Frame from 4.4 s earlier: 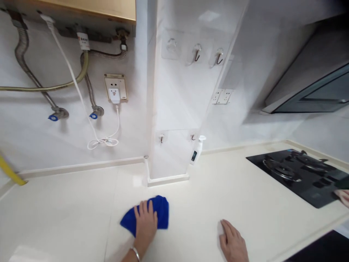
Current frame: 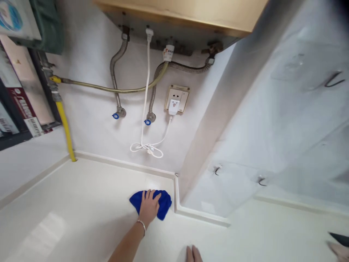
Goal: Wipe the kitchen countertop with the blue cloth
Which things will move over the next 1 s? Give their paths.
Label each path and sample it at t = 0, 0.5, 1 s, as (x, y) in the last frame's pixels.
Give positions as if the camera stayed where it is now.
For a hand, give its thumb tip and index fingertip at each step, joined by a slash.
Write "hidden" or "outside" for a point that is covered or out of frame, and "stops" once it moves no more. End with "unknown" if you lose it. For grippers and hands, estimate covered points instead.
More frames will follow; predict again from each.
blue cloth: (151, 202) (158, 243) outside
left hand: (157, 202)/(161, 194) (164, 245)/(169, 230) outside

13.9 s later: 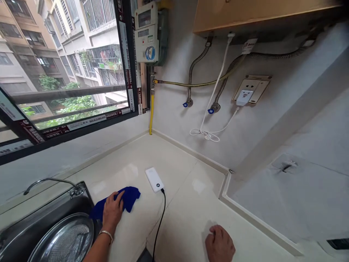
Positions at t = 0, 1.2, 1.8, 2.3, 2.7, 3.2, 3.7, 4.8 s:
blue cloth: (116, 202) (109, 180) (109, 168) (109, 162) (109, 160) (111, 169) (114, 177) (123, 204)
left hand: (120, 199)/(122, 191) (115, 175)/(114, 170) (115, 164)/(114, 160) (116, 158)/(115, 155) (116, 156)/(114, 154) (118, 166)/(116, 161) (121, 175)/(121, 169) (127, 203)/(130, 193)

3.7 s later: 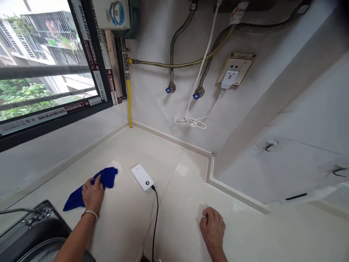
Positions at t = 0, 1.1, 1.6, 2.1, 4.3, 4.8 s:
blue cloth: (92, 187) (107, 217) (117, 244) (103, 206) (111, 170) (108, 190)
left hand: (101, 182)/(99, 175) (113, 214)/(115, 202) (121, 244)/(128, 227) (110, 201)/(110, 192) (116, 168)/(120, 164) (114, 189)/(116, 181)

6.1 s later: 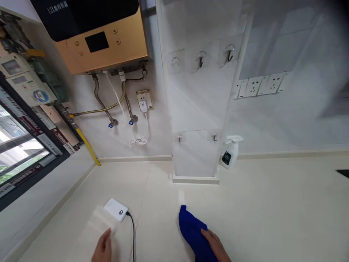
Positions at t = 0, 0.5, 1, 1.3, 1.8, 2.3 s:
blue cloth: (149, 220) (187, 204) (185, 213) (187, 214) (197, 229) (174, 208)

